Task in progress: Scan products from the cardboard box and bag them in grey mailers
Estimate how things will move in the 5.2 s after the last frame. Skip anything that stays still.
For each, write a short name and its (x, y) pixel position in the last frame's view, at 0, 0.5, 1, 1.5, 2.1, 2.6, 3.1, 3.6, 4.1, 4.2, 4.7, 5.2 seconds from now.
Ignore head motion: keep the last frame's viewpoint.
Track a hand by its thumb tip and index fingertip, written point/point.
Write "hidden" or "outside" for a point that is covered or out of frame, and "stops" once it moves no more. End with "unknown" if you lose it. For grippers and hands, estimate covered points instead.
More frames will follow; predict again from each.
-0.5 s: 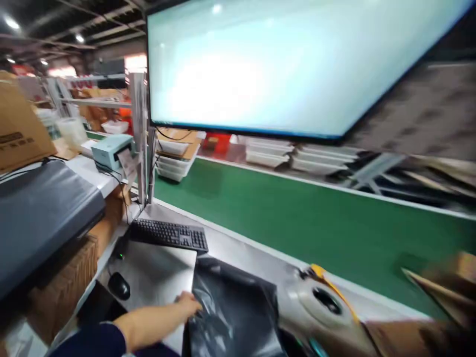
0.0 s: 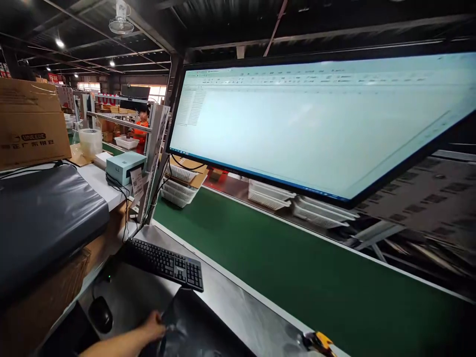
grey plastic mailer: (197, 332) outside outside (210, 350) (212, 348) (208, 347) (203, 348) (205, 344) (197, 329) (203, 325) (187, 330) (186, 348)
left hand: (176, 335)/(173, 324) (182, 299)/(178, 297) (198, 292)/(194, 293) (189, 297)/(196, 289) (154, 321)/(166, 321) (152, 319)/(164, 316) (148, 319)/(160, 317) (150, 316)/(161, 316) (158, 332)/(164, 316) (154, 340)/(160, 322) outside/(146, 332) (111, 344)/(135, 338)

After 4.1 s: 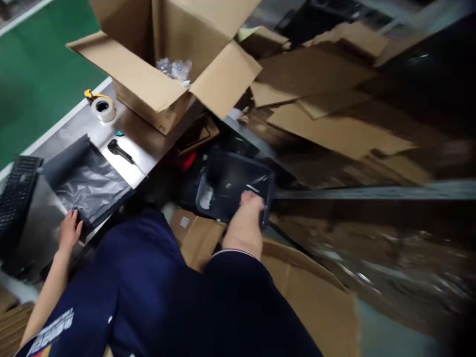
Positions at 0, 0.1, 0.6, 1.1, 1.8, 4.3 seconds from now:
grey plastic mailer: (86, 185) (84, 180) (88, 192) (96, 194) (94, 193) hidden
left hand: (82, 219)/(78, 210) (85, 222)/(82, 213) (97, 239)/(86, 224) (90, 252)/(90, 232) unknown

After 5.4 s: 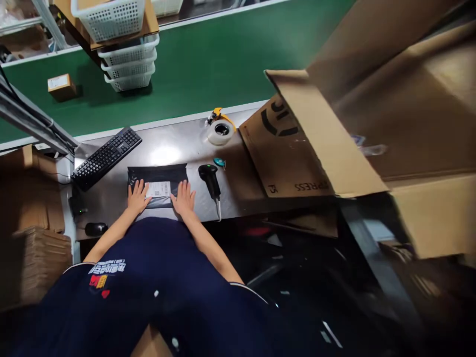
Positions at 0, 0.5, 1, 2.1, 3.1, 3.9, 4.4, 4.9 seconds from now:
grey plastic mailer: (158, 186) (199, 217) outside hidden hidden hidden hidden hidden
white shipping label: (158, 190) (195, 209) hidden hidden hidden hidden hidden hidden
bubble-wrapped white packet: hidden hidden hidden (285, 171) (452, 117) (362, 154) stops
dark translucent product bag with barcode: hidden hidden hidden hidden hidden (298, 128) (323, 112) outside
left hand: (151, 198)/(148, 185) (138, 174)/(136, 167) (184, 198)/(189, 191) unknown
right hand: (171, 195)/(178, 184) (224, 226)/(222, 228) outside unknown

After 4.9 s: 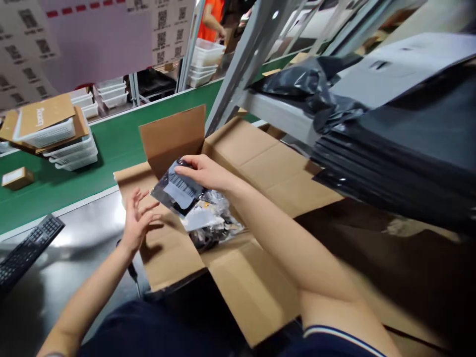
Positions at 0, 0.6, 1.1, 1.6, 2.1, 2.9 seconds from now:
dark translucent product bag with barcode: (178, 187) (32, 283) outside outside outside (42, 290)
left hand: (154, 213)/(144, 192) (6, 299)/(25, 285) outside outside outside (33, 295)/(32, 292)
right hand: (171, 171)/(175, 175) (35, 280)/(63, 263) outside outside/(13, 309) outside/(9, 309) (43, 280)/(57, 279)

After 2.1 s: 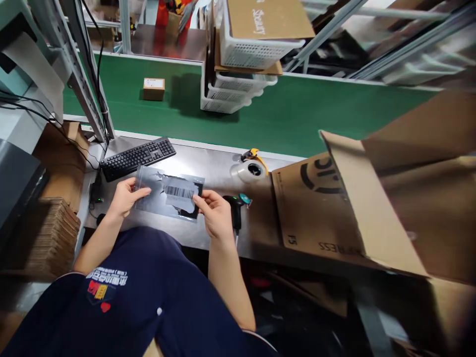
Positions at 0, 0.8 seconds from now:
dark translucent product bag with barcode: (170, 194) (155, 193)
right hand: (192, 195)/(194, 196) (164, 187)/(169, 192)

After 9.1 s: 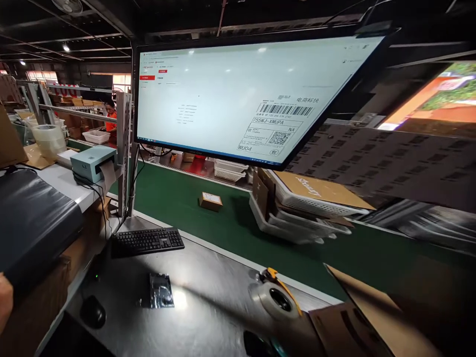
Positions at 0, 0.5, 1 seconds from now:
dark translucent product bag with barcode: (158, 291) (158, 291) (146, 282)
black handheld barcode scanner: (258, 345) (193, 320) (168, 301)

